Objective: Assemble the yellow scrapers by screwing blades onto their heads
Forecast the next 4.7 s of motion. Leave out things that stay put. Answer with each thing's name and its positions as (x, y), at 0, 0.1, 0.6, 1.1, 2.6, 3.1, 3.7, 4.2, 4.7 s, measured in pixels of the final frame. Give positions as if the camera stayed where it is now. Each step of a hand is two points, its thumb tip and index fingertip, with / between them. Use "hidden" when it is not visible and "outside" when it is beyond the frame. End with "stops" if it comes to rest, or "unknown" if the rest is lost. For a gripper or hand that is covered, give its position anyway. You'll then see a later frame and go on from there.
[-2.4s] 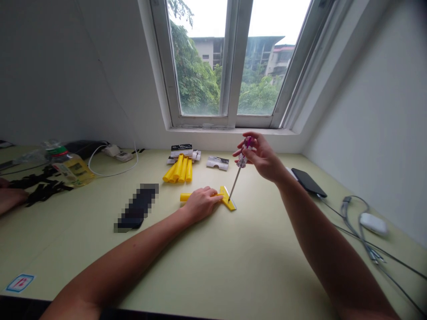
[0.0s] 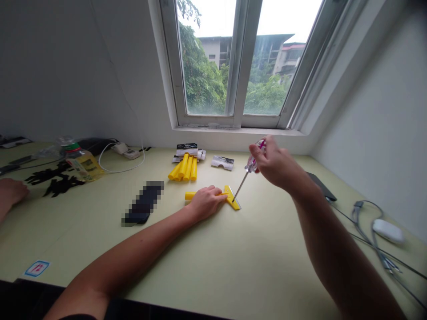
purple-handled screwdriver: (249, 169) (247, 167) (242, 168) (245, 169) (253, 171) (263, 169) (264, 174) (239, 166) (257, 171)
right hand: (253, 147)/(255, 148) (249, 149)/(255, 153) (244, 155)/(246, 145) (247, 149)/(248, 138) (256, 141)/(265, 138) (280, 132)/(281, 146) (239, 157)/(247, 161) (228, 170)/(239, 175) (265, 143)/(270, 158)

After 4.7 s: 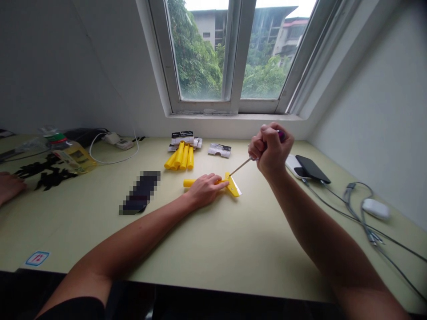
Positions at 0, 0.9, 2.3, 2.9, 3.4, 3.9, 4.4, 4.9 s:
purple-handled screwdriver: (254, 156) (254, 156) (250, 158) (251, 157) (251, 156) (244, 150) (242, 150) (233, 147)
right hand: (264, 125)/(269, 141) (263, 126)/(268, 140) (257, 128)/(263, 142) (260, 124)/(265, 140) (260, 124)/(265, 140) (244, 128)/(257, 123) (244, 132)/(246, 125) (238, 125)/(238, 112)

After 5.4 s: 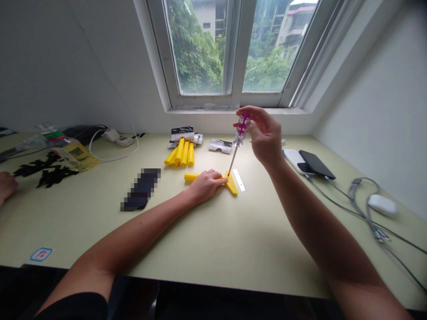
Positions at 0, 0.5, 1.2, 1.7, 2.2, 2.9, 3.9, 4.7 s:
purple-handled screwdriver: (238, 142) (239, 142) (240, 141) (241, 139) (244, 146) (244, 146) (244, 146) (245, 150)
right hand: (239, 126)/(238, 106) (239, 125)/(241, 109) (242, 127)/(241, 110) (246, 130)/(247, 100) (246, 132)/(244, 108) (246, 132)/(244, 111) (247, 131)/(245, 109) (245, 137)/(243, 119)

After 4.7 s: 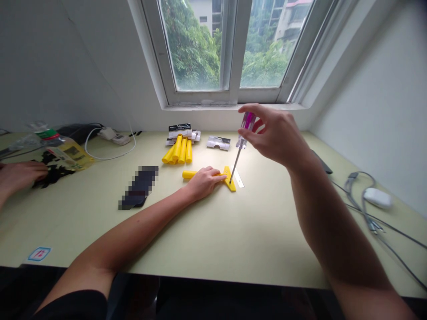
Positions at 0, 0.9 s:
right hand: (241, 132)/(239, 114) (243, 123)/(238, 118)

